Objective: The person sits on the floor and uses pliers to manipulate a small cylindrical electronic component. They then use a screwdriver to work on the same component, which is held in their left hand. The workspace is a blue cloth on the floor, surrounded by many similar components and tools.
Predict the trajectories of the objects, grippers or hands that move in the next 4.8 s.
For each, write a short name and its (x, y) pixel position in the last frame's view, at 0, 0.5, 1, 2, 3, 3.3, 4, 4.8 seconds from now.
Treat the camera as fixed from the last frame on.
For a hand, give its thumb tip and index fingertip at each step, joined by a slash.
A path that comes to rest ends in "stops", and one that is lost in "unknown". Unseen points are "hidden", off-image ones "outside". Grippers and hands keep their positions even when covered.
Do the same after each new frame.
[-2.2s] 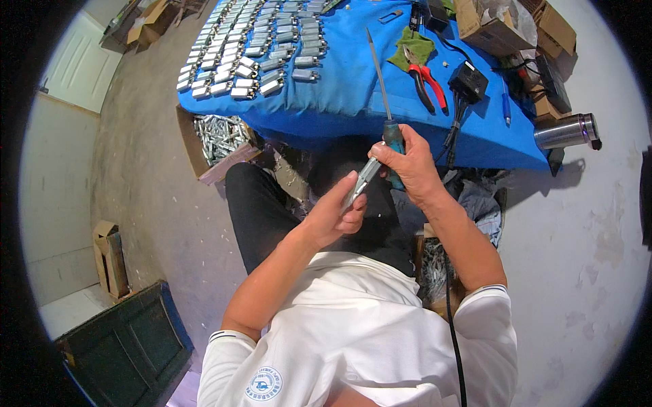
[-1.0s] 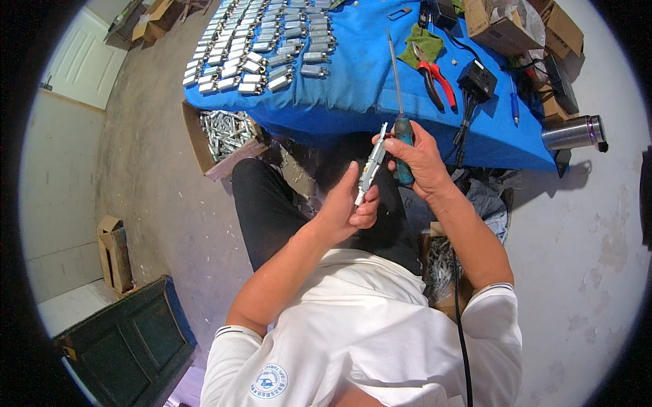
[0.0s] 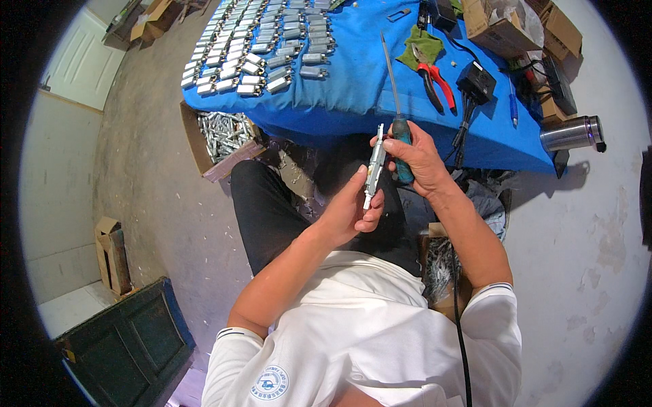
silver metal latch component: (375, 166) (373, 162) (376, 157) (378, 145) (370, 133) (368, 139) (353, 125) (357, 122)
teal-handled screwdriver: (398, 112) (398, 111) (398, 111) (390, 106) (364, 89) (388, 97) (419, 146) (420, 168)
left hand: (363, 166)/(375, 200) (361, 163)/(369, 196) (367, 160)/(389, 172) (368, 146)/(387, 174) (359, 122)/(372, 151) (356, 130)/(376, 157) (338, 123)/(348, 153) (343, 122)/(349, 151)
right hand: (386, 142)/(385, 133) (384, 139)/(386, 131) (385, 139)/(387, 133) (383, 145)/(382, 131) (369, 122)/(367, 108) (372, 126)/(377, 120) (445, 183)/(440, 153) (451, 200)/(445, 178)

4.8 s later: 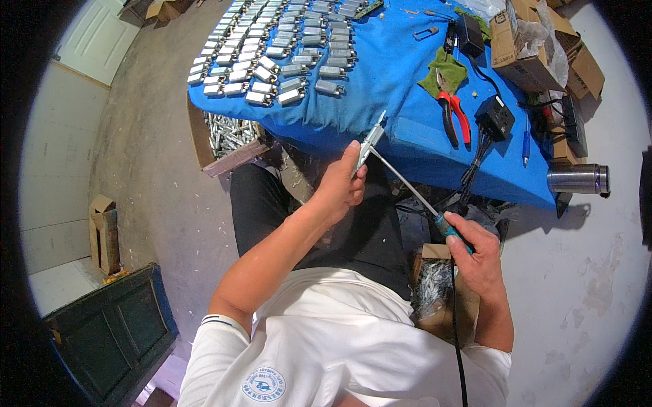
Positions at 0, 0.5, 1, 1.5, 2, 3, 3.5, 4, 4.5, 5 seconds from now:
silver metal latch component: (368, 146) (368, 139) (365, 135) (361, 127) (364, 120) (365, 117) (366, 121) (367, 120) (368, 122) (369, 115)
teal-handled screwdriver: (426, 203) (422, 198) (409, 195) (401, 184) (397, 184) (407, 178) (408, 184) (411, 183) stops
left hand: (354, 143)/(357, 175) (354, 138)/(359, 173) (351, 132)/(357, 167) (349, 125)/(357, 157) (350, 120)/(356, 152) (353, 119)/(355, 148) (354, 121)/(351, 155) (355, 121)/(355, 152) (359, 123)/(359, 155) (361, 119)/(361, 154)
right hand: (452, 240)/(449, 217) (448, 230)/(443, 210) (425, 229)/(428, 208) (418, 220)/(419, 199) (413, 218)/(411, 197) (420, 218)/(420, 190) (421, 218)/(422, 192) (423, 219)/(423, 196) (431, 216)/(428, 191) (428, 212)/(421, 190)

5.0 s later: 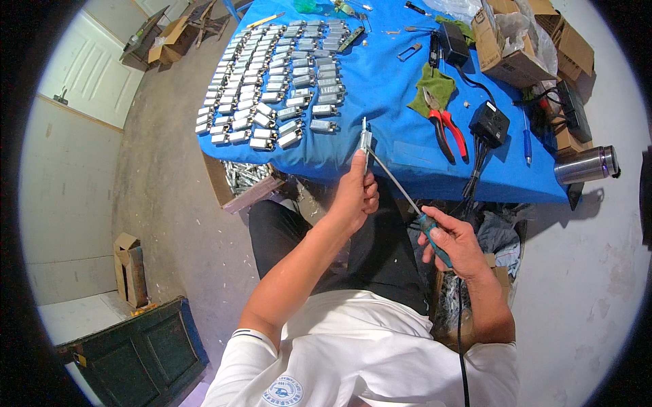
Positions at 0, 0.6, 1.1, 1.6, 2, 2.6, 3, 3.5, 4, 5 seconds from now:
right hand: (431, 231)/(424, 209) (426, 229)/(422, 206) (428, 221)/(414, 207) (418, 233)/(413, 214) (415, 238)/(411, 216) (426, 231)/(420, 212) (429, 231)/(425, 211) (427, 230)/(422, 209) (430, 227)/(424, 207) (420, 229)/(419, 210)

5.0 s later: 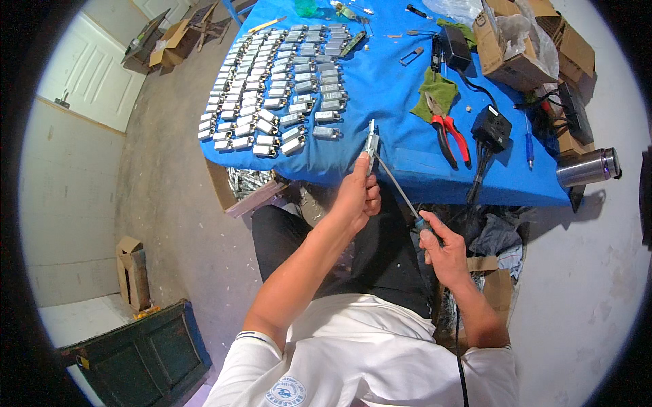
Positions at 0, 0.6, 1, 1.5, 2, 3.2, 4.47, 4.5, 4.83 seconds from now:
right hand: (423, 234)/(421, 215) (422, 242)/(421, 218) (435, 235)/(426, 218) (431, 235)/(428, 217) (428, 234)/(428, 212) (440, 233)/(430, 218) (436, 230)/(429, 214) stops

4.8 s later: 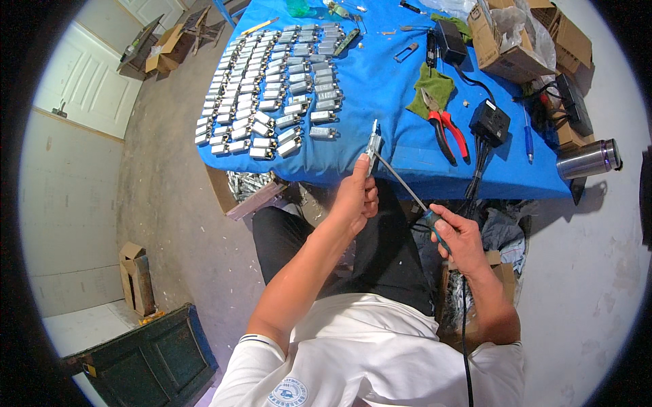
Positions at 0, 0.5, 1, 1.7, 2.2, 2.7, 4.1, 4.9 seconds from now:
silver metal latch component: (373, 150) (374, 147) (373, 148) (369, 145) (366, 144) (379, 151) (400, 186) (369, 147)
teal-handled screwdriver: (421, 203) (422, 198) (423, 207) (419, 205) (416, 201) (430, 169) (365, 160) (434, 170)
left hand: (362, 156)/(364, 183) (365, 153)/(365, 183) (365, 155)/(366, 181) (362, 151)/(365, 183) (359, 151)/(366, 183) (371, 160)/(375, 185) (378, 189)/(375, 209) (359, 163)/(355, 179)
right hand: (437, 223)/(431, 208) (433, 222)/(433, 202) (440, 230)/(432, 215) (437, 221)/(428, 209) (427, 227)/(427, 207) (426, 211)/(437, 194) (404, 188)/(394, 182) (459, 203)/(455, 173)

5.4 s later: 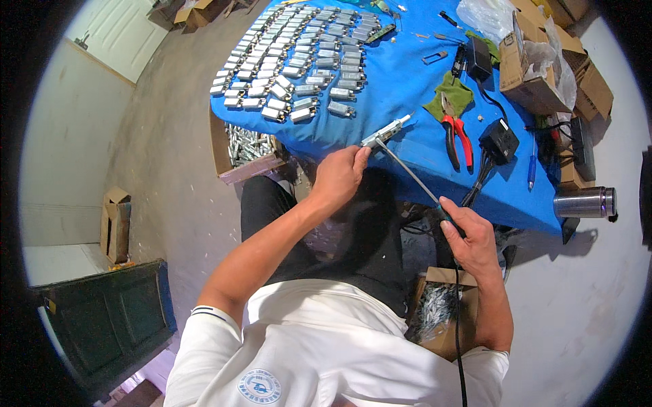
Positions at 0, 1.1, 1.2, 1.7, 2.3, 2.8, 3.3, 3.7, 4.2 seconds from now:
teal-handled screwdriver: (430, 194) (440, 175) (436, 178) (435, 183) (429, 187) stops
right hand: (446, 224)/(445, 198) (465, 198)/(455, 179) (461, 199)/(450, 183) (457, 209)/(452, 187) (453, 212)/(446, 192) (449, 210)/(442, 191) (449, 208)/(443, 185) stops

